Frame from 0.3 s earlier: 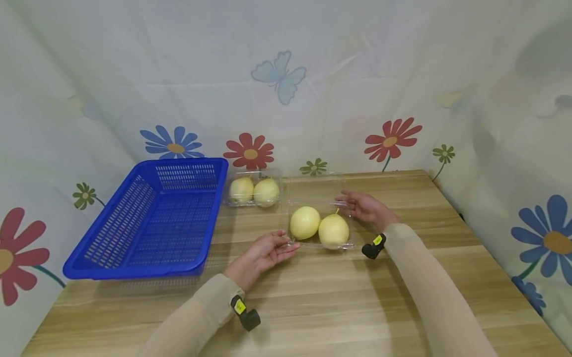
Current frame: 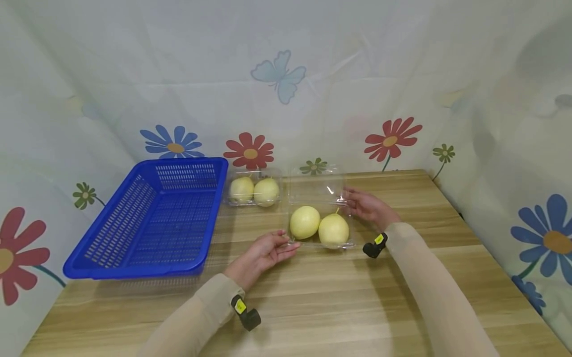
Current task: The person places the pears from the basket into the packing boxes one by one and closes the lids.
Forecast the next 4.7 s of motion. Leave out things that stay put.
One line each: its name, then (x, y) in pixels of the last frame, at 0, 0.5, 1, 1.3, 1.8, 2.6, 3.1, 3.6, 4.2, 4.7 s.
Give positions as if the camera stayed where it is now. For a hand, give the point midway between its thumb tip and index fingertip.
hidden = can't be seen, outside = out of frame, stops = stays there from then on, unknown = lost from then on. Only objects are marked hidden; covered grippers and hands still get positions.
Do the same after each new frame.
left hand: (282, 233) (285, 234) (283, 232) (284, 232) (279, 223) (284, 229) (281, 224) (286, 222) stops
right hand: (337, 191) (335, 187) (336, 191) (338, 196) (343, 198) (343, 200) (342, 200) (344, 208) (342, 231) (342, 232)

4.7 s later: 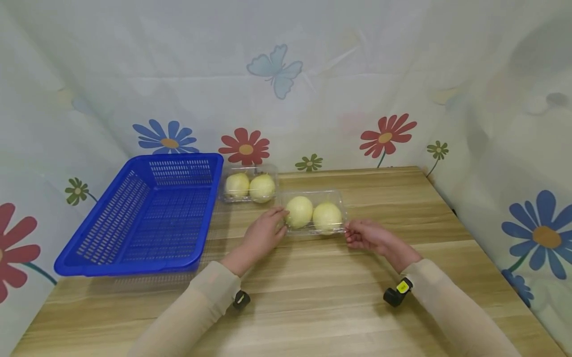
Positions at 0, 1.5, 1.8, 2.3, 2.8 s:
clear plastic clamshell box with two pears: (314, 212) (314, 207) (313, 202) (312, 194) (311, 189)
left hand: (282, 218) (253, 249) (251, 252) stops
right hand: (338, 228) (334, 220) (332, 216) (329, 206) (328, 200)

